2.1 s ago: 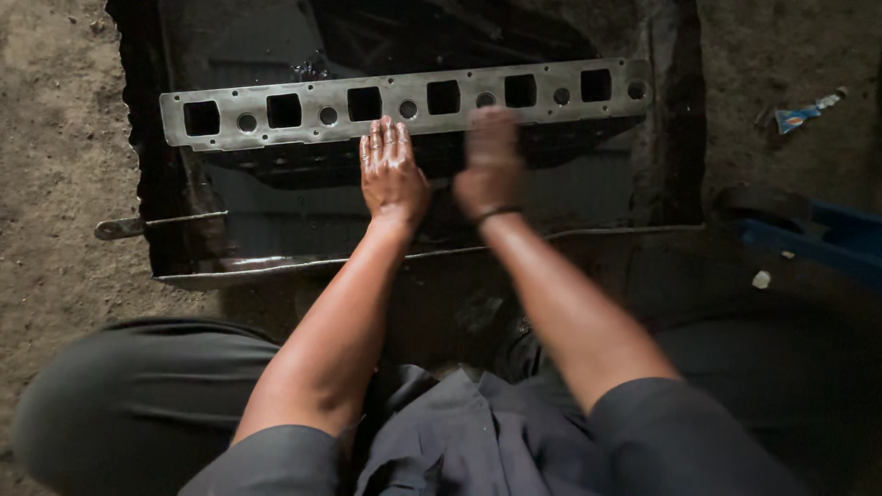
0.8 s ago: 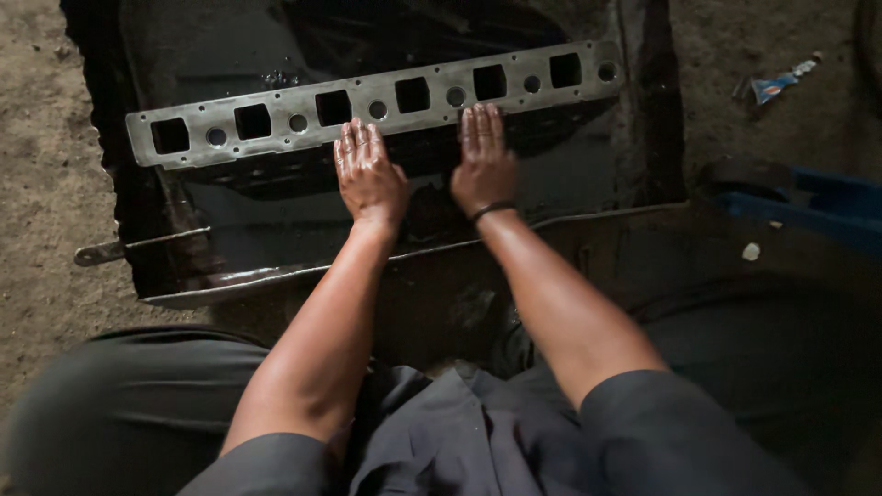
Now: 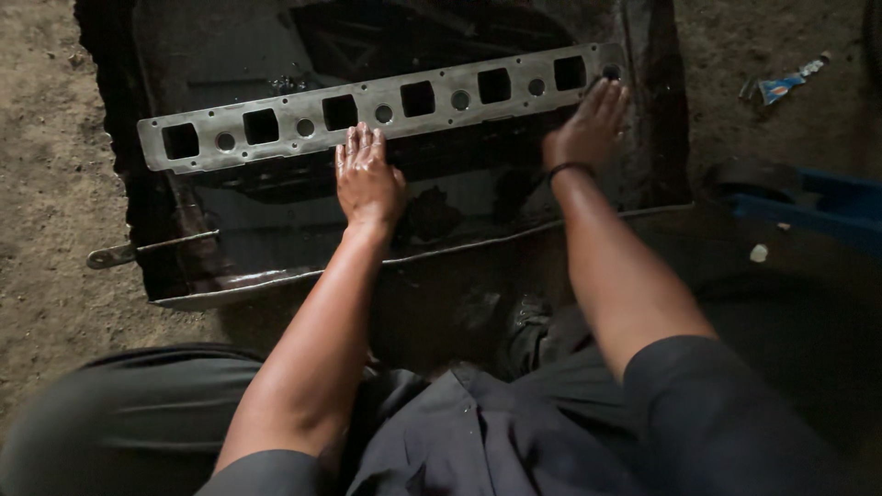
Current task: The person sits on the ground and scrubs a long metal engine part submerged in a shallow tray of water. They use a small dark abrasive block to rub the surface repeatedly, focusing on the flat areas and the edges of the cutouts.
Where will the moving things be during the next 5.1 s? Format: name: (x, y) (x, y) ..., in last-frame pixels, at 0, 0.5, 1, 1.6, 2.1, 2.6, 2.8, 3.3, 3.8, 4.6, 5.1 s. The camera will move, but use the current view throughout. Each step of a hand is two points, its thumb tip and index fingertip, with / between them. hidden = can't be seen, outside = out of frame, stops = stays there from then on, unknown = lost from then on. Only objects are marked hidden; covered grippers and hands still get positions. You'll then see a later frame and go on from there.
right hand: (570, 132)/(588, 77) (554, 132)/(567, 76) (531, 147)/(539, 90) (549, 140)/(563, 88) (518, 125)/(511, 94) (486, 135)/(474, 110) (568, 101)/(580, 77) (579, 102)/(589, 78) (560, 106)/(565, 84) (522, 115)/(522, 92) (548, 106)/(556, 81)

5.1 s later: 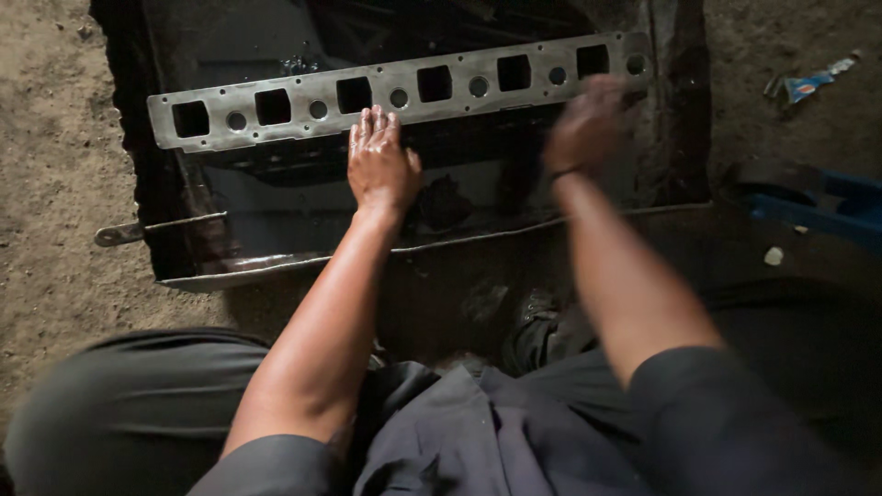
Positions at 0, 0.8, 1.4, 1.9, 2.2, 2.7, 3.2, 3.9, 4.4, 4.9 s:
small dark abrasive block: hidden hidden (455, 123) hidden hidden hidden (406, 134) hidden hidden hidden
left hand: (406, 151)/(387, 112) (401, 148)/(386, 112) (401, 145)/(389, 111) (400, 145)/(391, 113) (402, 147)/(391, 114) (390, 143)/(390, 113) (389, 144)/(385, 110) (333, 139)/(293, 127) (320, 136)/(265, 131) (313, 138)/(262, 134)
right hand: (576, 96)/(585, 70) (481, 118)/(477, 91) (474, 129)/(468, 103) (519, 118)/(514, 95) (593, 88)/(602, 66) (463, 124)/(458, 97) (432, 126)/(423, 101) (410, 136)/(408, 107) (524, 116)/(536, 88) (514, 110)/(524, 84)

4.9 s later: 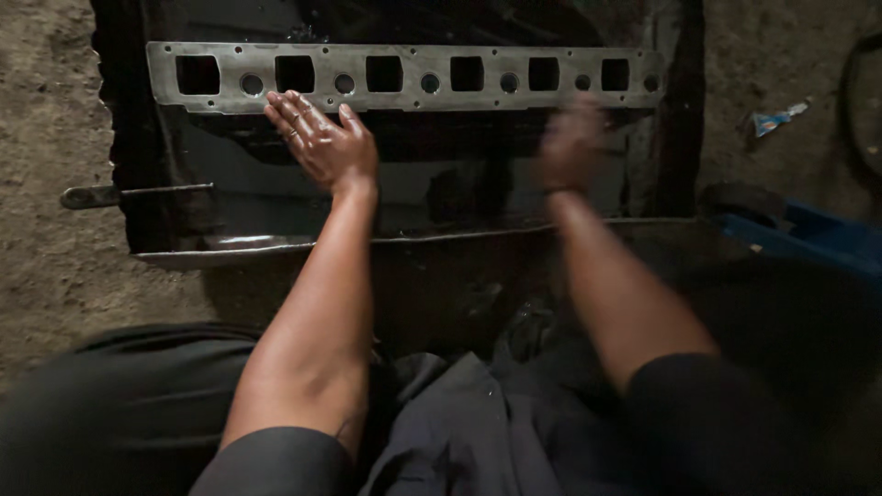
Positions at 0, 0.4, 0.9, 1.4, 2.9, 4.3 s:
small dark abrasive block: hidden (392, 126) (495, 115) (595, 104) hidden (451, 120)
left hand: (340, 101)/(282, 86) (344, 104)/(284, 89) (349, 104)/(292, 89) (353, 100)/(303, 86) (363, 103)/(312, 81) (357, 102)/(307, 79)
right hand: (551, 114)/(562, 91) (408, 139)/(405, 108) (492, 125)/(495, 99) (583, 112)/(589, 95) (463, 130)/(462, 105) (475, 131)/(465, 102)

